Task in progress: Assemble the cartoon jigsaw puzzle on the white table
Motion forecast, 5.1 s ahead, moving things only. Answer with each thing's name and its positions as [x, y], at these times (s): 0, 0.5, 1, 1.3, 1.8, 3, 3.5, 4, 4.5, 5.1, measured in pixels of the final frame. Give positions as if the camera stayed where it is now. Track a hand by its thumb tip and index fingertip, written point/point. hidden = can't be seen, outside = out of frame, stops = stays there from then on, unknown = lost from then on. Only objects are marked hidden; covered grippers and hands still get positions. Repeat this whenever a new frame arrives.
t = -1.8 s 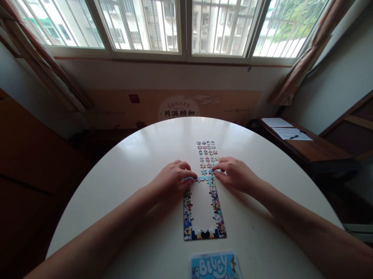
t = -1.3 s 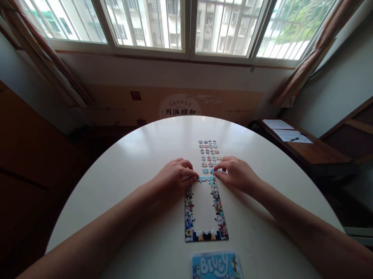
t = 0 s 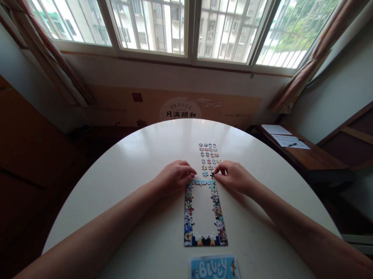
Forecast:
light blue jigsaw piece: [212, 175] [212, 176] [216, 171] [218, 168] [218, 168] [207, 182] [204, 186] [209, 189] [214, 202] [210, 227]
left hand: [193, 175]/[197, 176] [193, 177]/[196, 178] [193, 176]/[196, 178] [193, 177]/[196, 178] [193, 177]/[196, 179] [205, 180]/[205, 182] [205, 182]/[204, 181] [209, 185]/[203, 180] [210, 187]/[201, 182] [195, 178]/[189, 178]
right hand: [216, 176]/[215, 176] [217, 175]/[215, 178] [221, 166]/[217, 165] [215, 170]/[214, 167] [215, 170]/[215, 168] [206, 183]/[206, 188] [205, 188]/[208, 198] [210, 191]/[212, 187] [215, 209]/[213, 198] [215, 232]/[210, 228]

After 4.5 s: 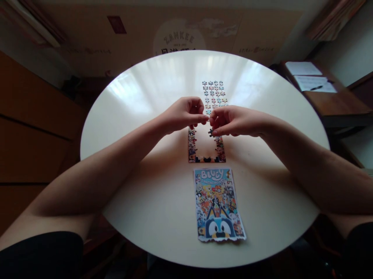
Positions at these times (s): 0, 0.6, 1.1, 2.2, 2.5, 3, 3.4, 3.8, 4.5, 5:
light blue jigsaw piece: [211, 132] [206, 150] [203, 154] [205, 155] [204, 156] [204, 155] [204, 155] [203, 157] [203, 156] [204, 152]
left hand: [208, 120]/[199, 116] [193, 115]/[187, 115] [192, 115]/[186, 115] [192, 131]/[181, 127] [193, 153]/[184, 147] [195, 157]/[186, 153] [194, 158]/[183, 152] [195, 159]/[184, 153] [194, 159]/[183, 153] [192, 136]/[174, 140]
right hand: [211, 137]/[211, 129] [210, 153]/[206, 151] [209, 156]/[204, 156] [211, 152]/[206, 156] [212, 153]/[204, 157] [210, 153]/[207, 154] [210, 155]/[209, 155] [210, 155]/[206, 157] [209, 152]/[211, 153] [217, 137]/[234, 143]

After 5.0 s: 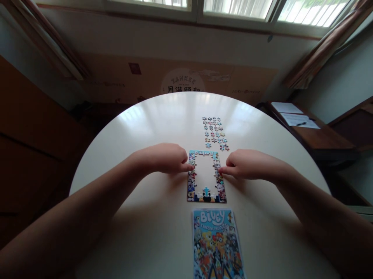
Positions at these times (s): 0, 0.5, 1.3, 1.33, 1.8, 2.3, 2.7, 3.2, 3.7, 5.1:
dark multicolored jigsaw piece: [223, 147] [223, 147] [223, 147] [223, 147] [223, 149] [227, 151] [228, 152] [233, 157] [216, 164] [209, 171]
left hand: [194, 169]/[176, 172] [191, 168]/[176, 171] [187, 144]/[175, 149] [187, 144]/[175, 149] [187, 144]/[176, 149] [187, 145]/[176, 149] [187, 146]/[177, 148] [188, 141]/[178, 146] [185, 138]/[177, 147] [206, 172]/[204, 177]
right hand: [219, 171]/[236, 178] [215, 168]/[234, 174] [226, 144]/[224, 145] [225, 145]/[224, 146] [224, 152]/[223, 150] [224, 155]/[225, 152] [224, 155]/[225, 153] [227, 153]/[230, 154] [219, 165]/[221, 166] [218, 176]/[213, 175]

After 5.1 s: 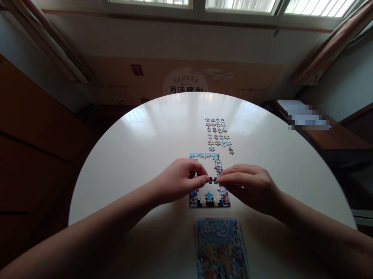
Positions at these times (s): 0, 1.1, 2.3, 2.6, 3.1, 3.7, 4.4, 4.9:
dark multicolored jigsaw piece: [213, 180] [209, 191] stops
left hand: [210, 180]/[207, 185] [201, 188]/[207, 191] [203, 189]/[206, 191] [203, 187]/[207, 188] [199, 188]/[207, 198] [194, 170]/[204, 174] [181, 148]/[188, 148] [178, 142]/[181, 138]
right hand: [222, 185]/[218, 184] [219, 190]/[215, 195] [218, 193]/[214, 197] [224, 182]/[219, 184] [239, 154]/[235, 153] [239, 148]/[232, 141] [237, 146]/[231, 135] [239, 141]/[237, 131]

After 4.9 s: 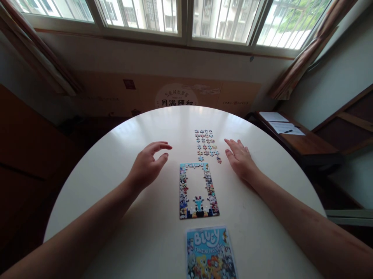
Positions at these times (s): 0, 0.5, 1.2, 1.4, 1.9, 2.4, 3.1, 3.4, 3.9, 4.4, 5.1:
white and dark patterned jigsaw piece: [210, 131] [210, 131] [210, 131] [210, 131] [221, 133] [223, 135] [235, 146] [237, 148] [254, 132] [228, 157] [207, 185]
left hand: [169, 154]/[172, 150] [168, 159]/[173, 156] [162, 156]/[169, 155] [156, 154]/[160, 154] [154, 148]/[160, 142] [155, 149]/[162, 144] [157, 149]/[163, 146] [160, 151]/[167, 150] [163, 155]/[170, 155] [173, 163]/[180, 165] [204, 189]/[206, 187]
right hand: [226, 151]/[224, 141] [224, 149]/[221, 141] [216, 132]/[210, 128] [216, 133]/[210, 130] [224, 131]/[221, 130] [226, 136]/[225, 135] [236, 147]/[237, 146] [240, 149]/[241, 146] [255, 131]/[255, 128] [231, 158]/[232, 154] [211, 186]/[210, 182]

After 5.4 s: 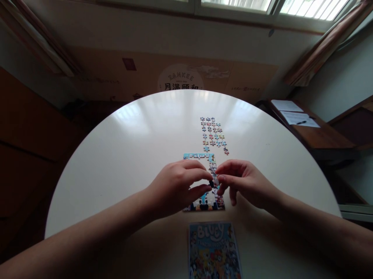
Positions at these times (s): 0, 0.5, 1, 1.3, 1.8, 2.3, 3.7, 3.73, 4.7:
white and dark patterned jigsaw piece: [214, 183] [214, 185] [216, 186] [215, 187] [212, 189] hidden [212, 196] [212, 196] hidden
left hand: [210, 186]/[213, 183] [217, 191]/[210, 185] [214, 188]/[217, 181] [213, 189]/[214, 187] [211, 190]/[210, 185] [197, 194]/[201, 204] [211, 192]/[212, 198] [210, 191]/[210, 197] [196, 195]/[199, 198]
right hand: [218, 181]/[215, 175] [218, 186]/[218, 180] [218, 188]/[214, 174] [217, 191]/[219, 185] [218, 194]/[214, 192] [217, 205]/[213, 207] [218, 207]/[213, 212] [218, 209]/[214, 213] [218, 198]/[213, 195]

